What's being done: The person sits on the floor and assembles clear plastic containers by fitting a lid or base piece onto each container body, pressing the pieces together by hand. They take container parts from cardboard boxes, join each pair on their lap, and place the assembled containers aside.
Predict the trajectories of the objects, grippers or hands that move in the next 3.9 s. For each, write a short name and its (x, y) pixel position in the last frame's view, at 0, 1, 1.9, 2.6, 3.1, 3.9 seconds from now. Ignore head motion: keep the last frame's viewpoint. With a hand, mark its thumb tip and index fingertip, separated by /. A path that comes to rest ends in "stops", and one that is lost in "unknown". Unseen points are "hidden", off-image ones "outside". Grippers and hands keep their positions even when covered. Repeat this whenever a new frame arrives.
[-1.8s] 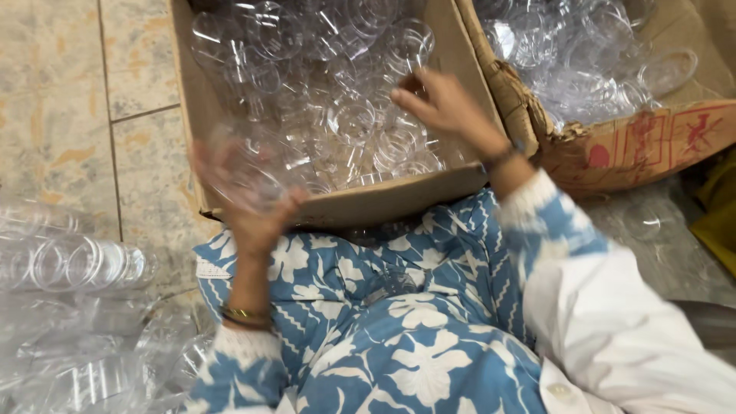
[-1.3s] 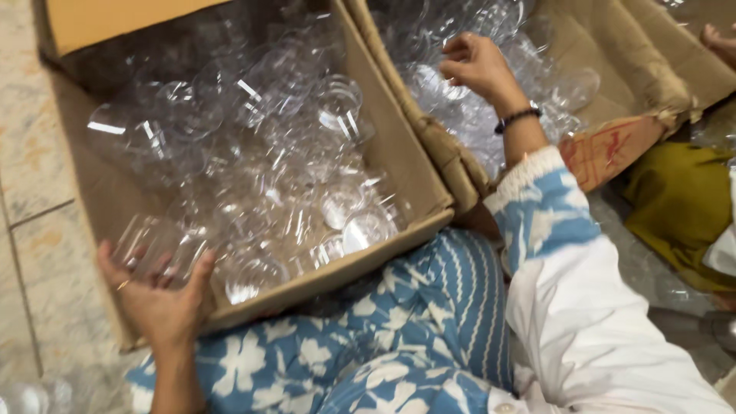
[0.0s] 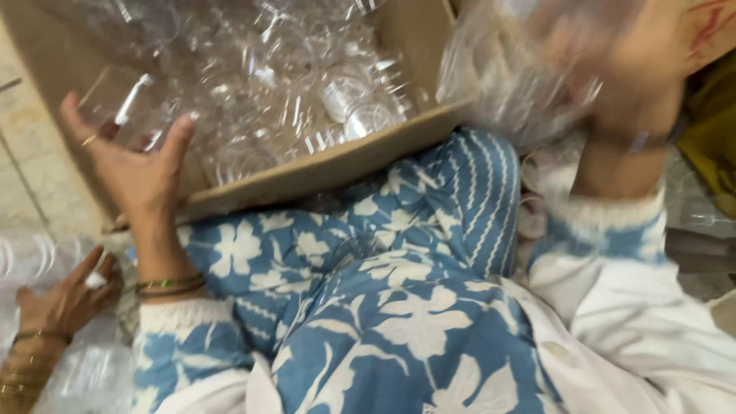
clear plastic container body: (129, 109) (131, 161) (133, 172) (134, 127) stops
bunch of clear plastic lids: hidden hidden outside (413, 170) (374, 229) (374, 229)
left hand: (182, 143)/(78, 106) (174, 170)/(62, 138) (178, 184)/(69, 146) (189, 143)/(77, 112) stops
right hand: (536, 69)/outside outside outside (450, 222)/(432, 146) (508, 50)/(513, 18) (490, 68)/(474, 47)

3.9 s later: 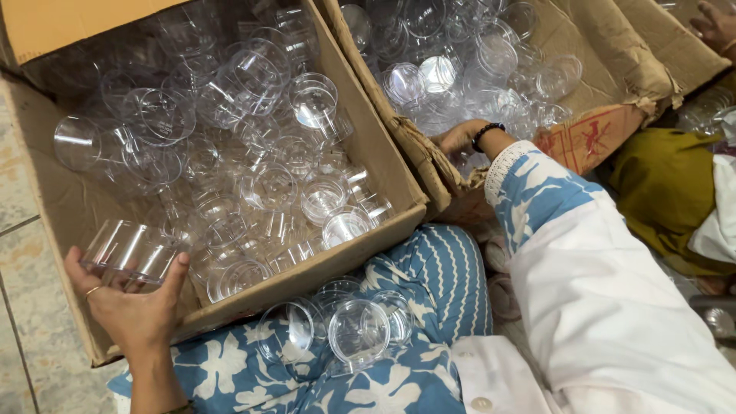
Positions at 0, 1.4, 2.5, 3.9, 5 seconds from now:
clear plastic container body: (132, 255) (138, 299) (307, 347) (317, 352) hidden
clear round plastic lid: hidden (377, 314) (343, 341) (346, 335) hidden
left hand: (183, 261)/(79, 252) (171, 311)/(90, 287) (255, 378)/(280, 307) (336, 379)/(292, 304) unknown
right hand: (442, 165)/(426, 150) (374, 291)/(358, 253) (343, 403)/(323, 314) (347, 393)/(328, 303) (373, 334)/(364, 273)

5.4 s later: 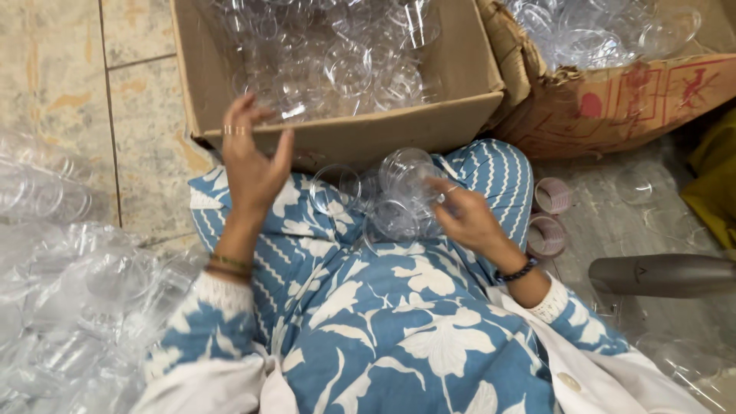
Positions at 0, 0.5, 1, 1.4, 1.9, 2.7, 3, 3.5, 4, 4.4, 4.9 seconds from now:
clear plastic container body: hidden hidden (318, 82) (361, 201) (389, 232) (348, 229) (137, 167) (141, 214) (135, 209) stops
clear round plastic lid: hidden hidden hidden (425, 185) (409, 230) (373, 222) (134, 159) (136, 211) (126, 207) stops
clear round plastic lid: (336, 189) (336, 189) (336, 189) (336, 189) (336, 189) (336, 189) (336, 189) (336, 189) (352, 190) (490, 217) (502, 180)
left hand: (290, 130)/(271, 112) (346, 108)/(330, 99) (274, 67)/(291, 86) (376, 241)/(342, 165) (396, 274)/(380, 189) (340, 232)/(334, 201) (199, 176)/(132, 174) (161, 210)/(130, 211) (228, 111)/(213, 100) (381, 119)/(388, 95) (353, 50)/(338, 41)
right hand: (434, 210)/(434, 170) (468, 211)/(494, 181) (464, 235)/(473, 179) (414, 232)/(420, 142) (400, 271)/(389, 191) (370, 260)/(363, 193) (359, 223)/(359, 152) (401, 190)/(404, 161) (356, 195)/(348, 183) (494, 216)/(497, 195) (473, 208)/(509, 156)

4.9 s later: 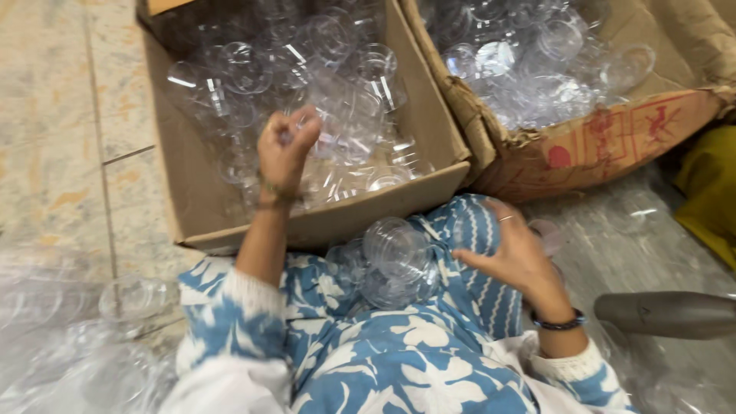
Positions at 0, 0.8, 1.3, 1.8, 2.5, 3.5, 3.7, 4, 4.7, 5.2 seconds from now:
clear plastic container body: (333, 118) (266, 232) (360, 280) (370, 294) (370, 298) (363, 290) (332, 277) (328, 292) (128, 281) (134, 286)
clear round plastic lid: (477, 233) (386, 282) (378, 285) (387, 298) (389, 301) (375, 293) (358, 279) (342, 293) (122, 280) (128, 286)
left hand: (320, 129)/(307, 122) (280, 257)/(228, 202) (379, 315)/(343, 239) (387, 338)/(364, 251) (389, 348)/(368, 253) (378, 321)/(351, 251) (329, 276)/(325, 239) (351, 309)/(308, 268) (156, 261)/(116, 289) (125, 272)/(153, 276)
right hand: (457, 259)/(485, 204) (380, 312)/(386, 240) (378, 320)/(362, 239) (389, 332)/(378, 249) (392, 338)/(383, 250) (370, 321)/(362, 243) (371, 322)/(361, 241) (347, 312)/(339, 253) (336, 281)/(324, 232) (329, 271)/(317, 238)

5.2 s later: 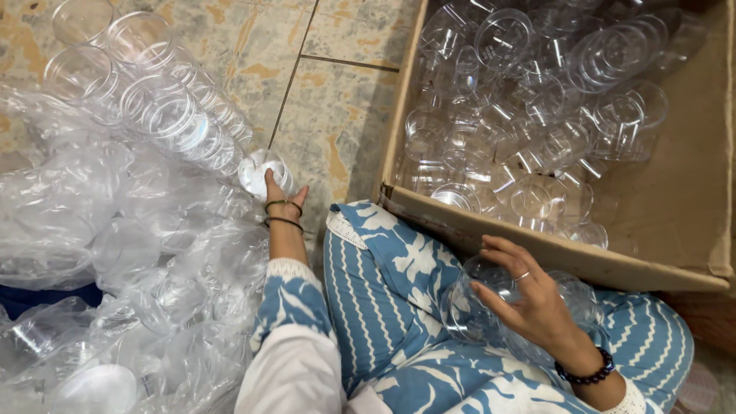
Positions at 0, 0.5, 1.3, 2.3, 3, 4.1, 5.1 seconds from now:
clear plastic container body: (265, 174) (258, 136) hidden hidden hidden hidden hidden
clear plastic container body: hidden hidden (473, 301) (463, 263) (540, 325) (539, 337) (281, 96)
clear round plastic lid: (262, 171) (255, 130) hidden hidden hidden hidden hidden
clear round plastic lid: hidden hidden hidden (508, 297) (556, 329) (548, 338) (281, 91)
left hand: (267, 160)/(279, 172) (243, 118)/(262, 124) (462, 334)/(452, 244) (460, 286)/(432, 213) (509, 353)/(525, 273) (518, 366)/(526, 274) (315, 106)/(263, 91)
right hand: (477, 289)/(487, 254) (531, 276)/(549, 251) (494, 277)/(495, 268) (501, 308)/(517, 269) (514, 347)/(547, 274) (517, 352)/(538, 284) (501, 251)/(544, 193)

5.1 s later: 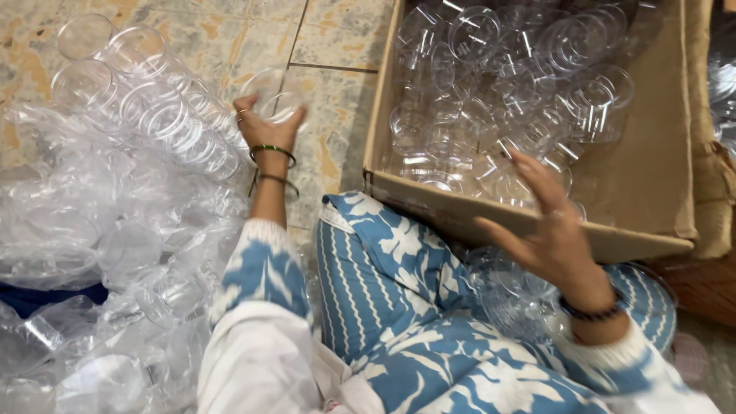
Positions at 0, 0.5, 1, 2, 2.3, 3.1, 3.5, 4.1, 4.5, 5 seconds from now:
clear plastic container body: (271, 98) (247, 118) (250, 128) (250, 128) (250, 128) (250, 128) (250, 128) hidden hidden hidden
clear plastic container body: hidden hidden hidden (503, 288) (489, 299) (492, 321) (475, 262) (269, 81) (238, 105) (211, 96)
clear round plastic lid: (271, 93) (239, 113) (243, 118) (243, 118) (243, 118) (243, 118) (243, 118) hidden hidden hidden
clear round plastic lid: (638, 297) (638, 297) (631, 295) (531, 294) (514, 310) (514, 332) (513, 281) (268, 74) (234, 99) (207, 91)
left hand: (306, 108)/(255, 96) (271, 114)/(224, 95) (446, 152)/(416, 139) (493, 329)/(500, 249) (481, 339)/(485, 259) (497, 374)/(492, 278) (477, 268)/(467, 231) (303, 100)/(266, 54) (268, 113)/(241, 75) (232, 98)/(222, 63)
right hand: (485, 228)/(517, 168) (623, 300)/(668, 282) (597, 310)/(602, 302) (511, 314)/(525, 250) (495, 335)/(503, 266) (495, 354)/(490, 285) (483, 317)/(509, 244) (479, 218)/(517, 165) (500, 215)/(532, 176) (477, 177)/(477, 145)

